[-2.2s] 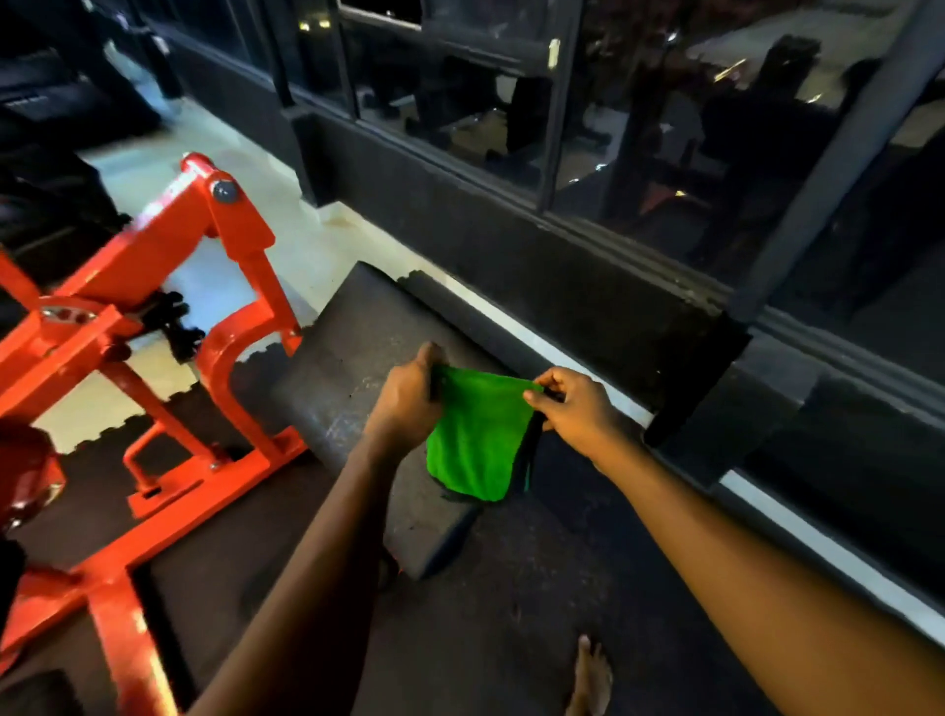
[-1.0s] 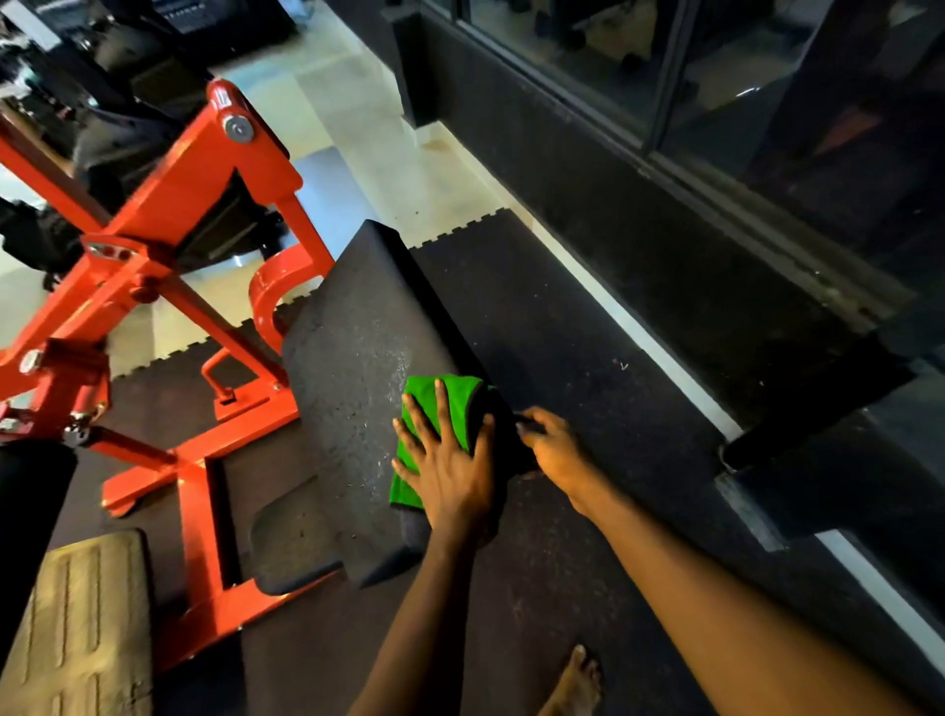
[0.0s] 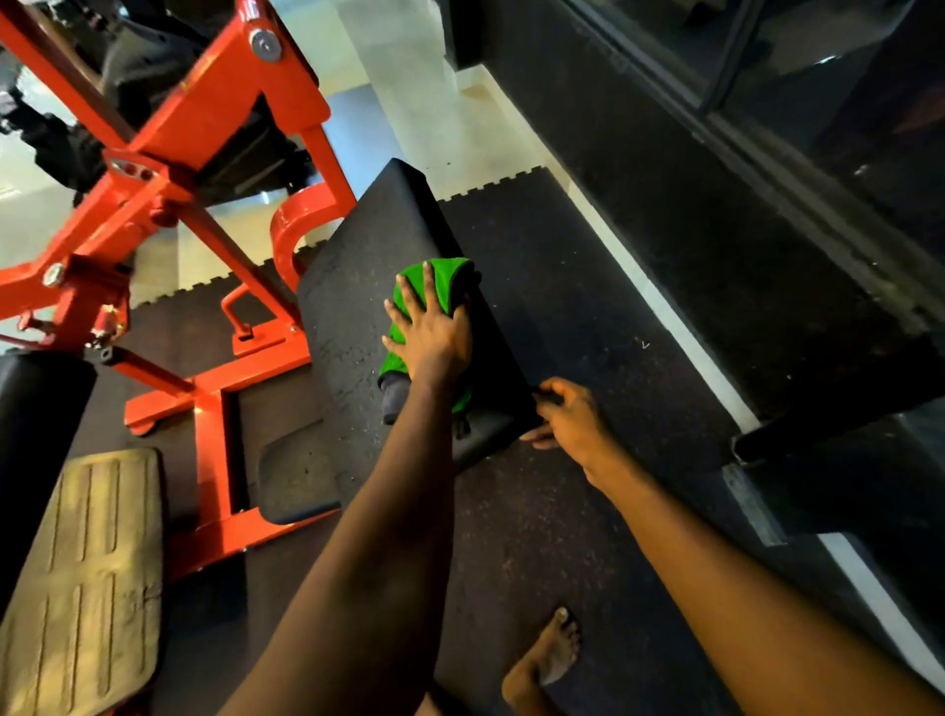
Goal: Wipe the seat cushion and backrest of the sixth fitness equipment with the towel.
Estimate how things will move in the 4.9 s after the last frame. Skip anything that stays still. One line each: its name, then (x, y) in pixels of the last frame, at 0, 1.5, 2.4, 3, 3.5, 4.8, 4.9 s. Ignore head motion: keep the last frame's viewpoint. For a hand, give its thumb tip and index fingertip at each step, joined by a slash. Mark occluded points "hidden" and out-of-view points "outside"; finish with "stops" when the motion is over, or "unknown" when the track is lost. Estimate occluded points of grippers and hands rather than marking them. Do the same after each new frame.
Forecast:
green towel: (428, 328) (406, 313) (398, 233) (405, 226) (384, 255) (368, 190) (368, 208)
left hand: (464, 310)/(428, 273) (443, 290)/(406, 254) (440, 243)/(437, 209) (445, 220)/(441, 203) (415, 240)/(402, 212) (389, 171)/(376, 160) (398, 191)/(378, 172)
right hand: (533, 399)/(528, 399) (515, 347)/(509, 343) (498, 302)/(501, 316) (497, 302)/(502, 315) (476, 264)/(483, 294) (457, 229)/(474, 257) (456, 230)/(474, 258)

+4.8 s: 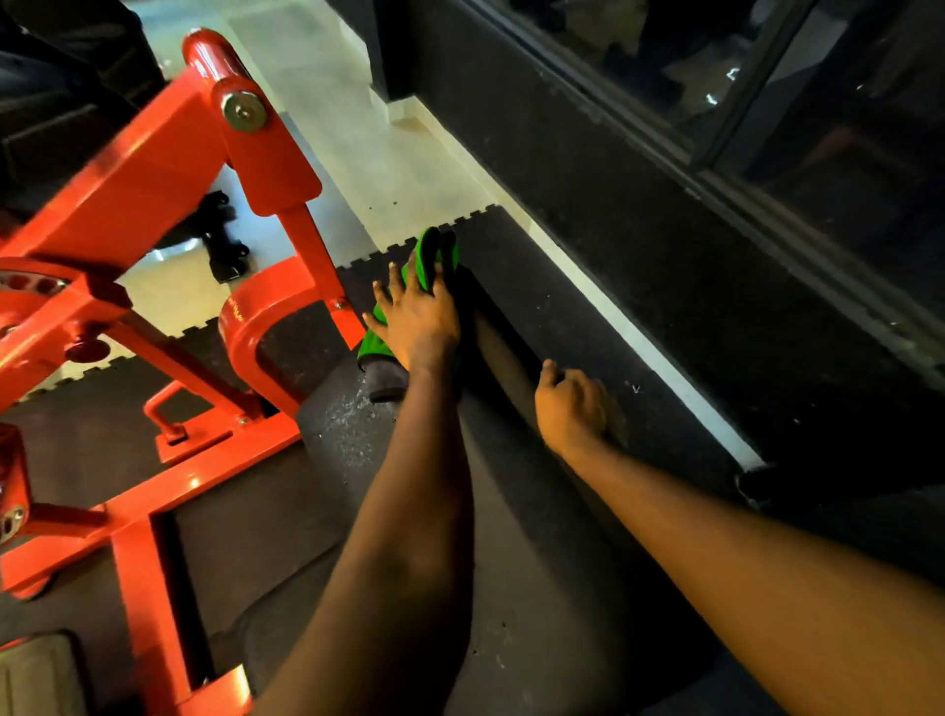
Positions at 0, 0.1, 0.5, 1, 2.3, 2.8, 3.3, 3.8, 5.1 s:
green towel: (411, 303) (423, 333) (416, 352) (418, 418) (349, 374) (420, 466) (427, 500) (446, 560) (521, 700)
left hand: (443, 280)/(415, 262) (467, 312)/(431, 284) (459, 317)/(424, 292) (462, 391)/(417, 368) (374, 347)/(340, 342) (450, 430)/(406, 410) (467, 483)/(416, 450) (475, 530)/(423, 495) (557, 670)/(494, 653)
right hand: (556, 358)/(564, 381) (555, 359)/(565, 383) (557, 358)/(565, 382) (557, 359)/(563, 384) (557, 357)/(559, 385) (558, 361)/(562, 381) (560, 363)/(565, 376) (580, 460)/(595, 419) (575, 486)/(594, 428)

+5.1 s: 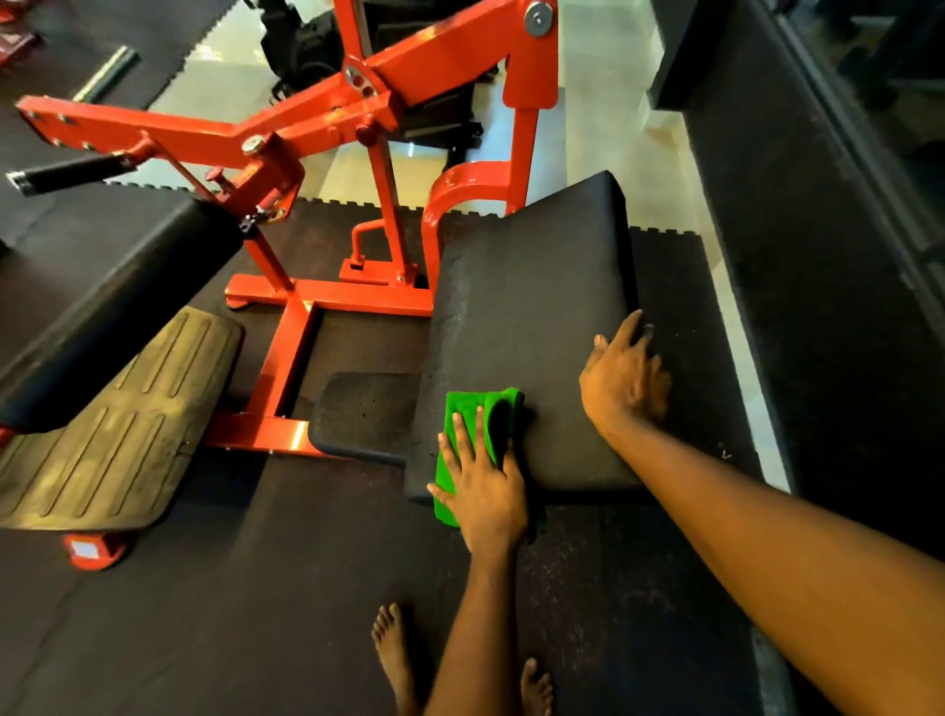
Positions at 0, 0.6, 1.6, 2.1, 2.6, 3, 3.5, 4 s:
green towel: (475, 447) (431, 449) (427, 463) (426, 407) (426, 427) (436, 358) (429, 396) (414, 435)
left hand: (508, 448)/(477, 411) (462, 432)/(419, 423) (441, 439)/(405, 433) (429, 378)/(415, 387) (459, 401)/(435, 380) (452, 332)/(427, 326) (446, 363)/(424, 355) (431, 418)/(408, 407)
right hand: (599, 340)/(640, 316) (597, 343)/(641, 319) (531, 357)/(543, 316) (515, 346)/(529, 306) (516, 340)/(525, 303) (523, 307)/(529, 272) stops

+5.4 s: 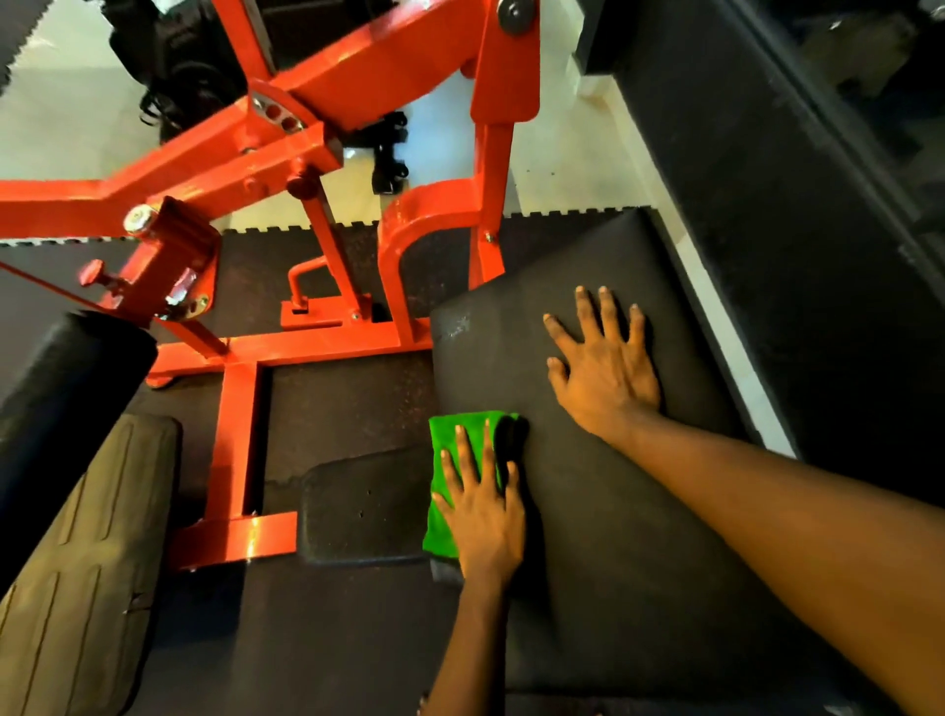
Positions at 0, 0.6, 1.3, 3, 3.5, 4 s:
green towel: (471, 484) (442, 320) (431, 331) (437, 412) (435, 418) (451, 568)
left hand: (513, 470)/(480, 432) (466, 302)/(450, 287) (446, 312)/(428, 305) (446, 373)/(443, 379) (436, 365)/(436, 366) (444, 499)/(447, 494)

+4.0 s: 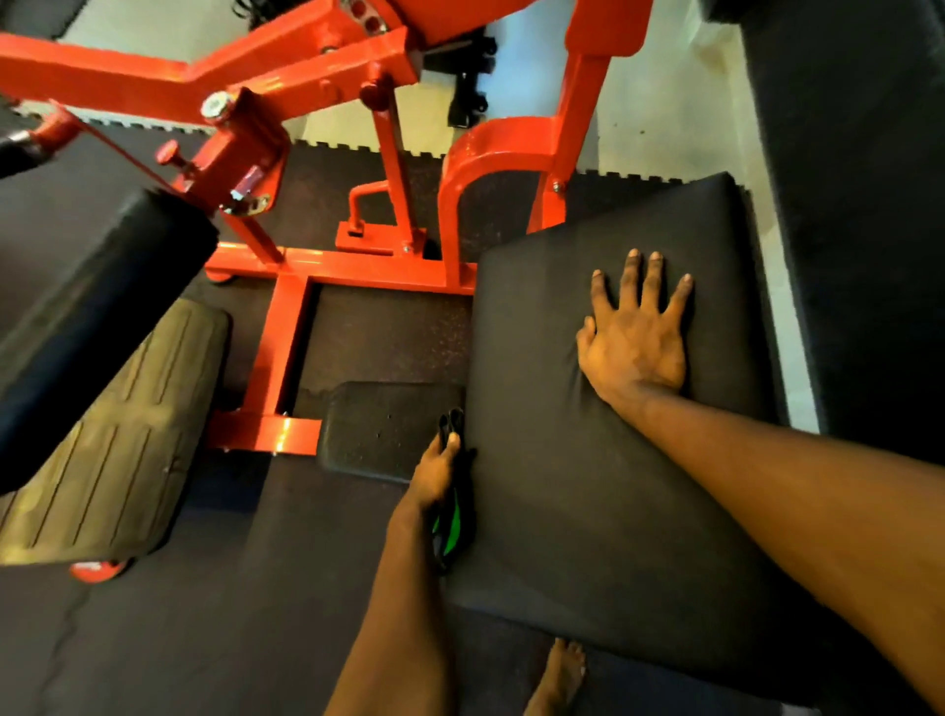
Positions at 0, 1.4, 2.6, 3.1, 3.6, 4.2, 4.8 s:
green towel: (450, 495) (490, 637) outside outside outside outside (813, 643)
left hand: (457, 431)/(460, 429) (437, 582)/(429, 569) (409, 610)/(430, 578) unknown
right hand: (591, 321)/(607, 272) (586, 464)/(598, 408) outside unknown

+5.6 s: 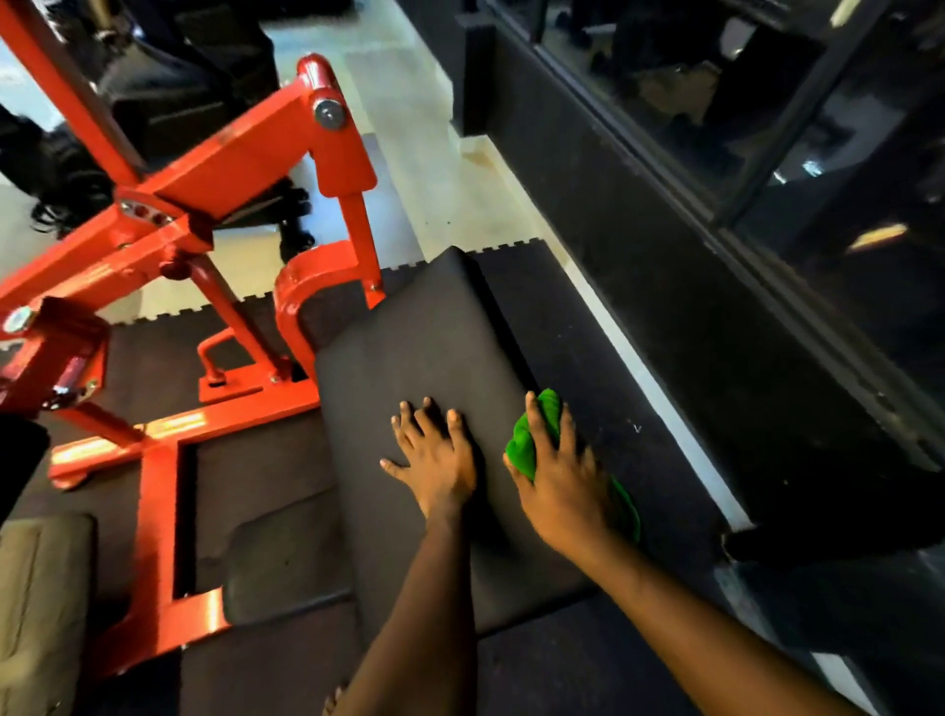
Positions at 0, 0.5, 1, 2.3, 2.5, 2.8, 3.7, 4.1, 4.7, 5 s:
green towel: (558, 450) (503, 340) (518, 374) (473, 273) (473, 285) (464, 272) (390, 319) (343, 348) (349, 349) (308, 383)
left hand: (448, 417)/(423, 404) (439, 419)/(423, 404) (409, 380)/(391, 391) (401, 369)/(382, 375) (384, 362)/(369, 377) (354, 355)/(336, 389) (347, 374)/(327, 389) (346, 372)/(325, 385) (344, 372)/(322, 384) (341, 385)/(317, 412)
right hand: (508, 462)/(537, 401) (470, 332)/(496, 296) (485, 387)/(505, 332) (437, 284)/(425, 255) (425, 265)/(418, 252) (405, 281)/(419, 285) (346, 338)/(356, 342) (311, 359)/(318, 367) (322, 368)/(327, 372) (299, 404)/(307, 401)

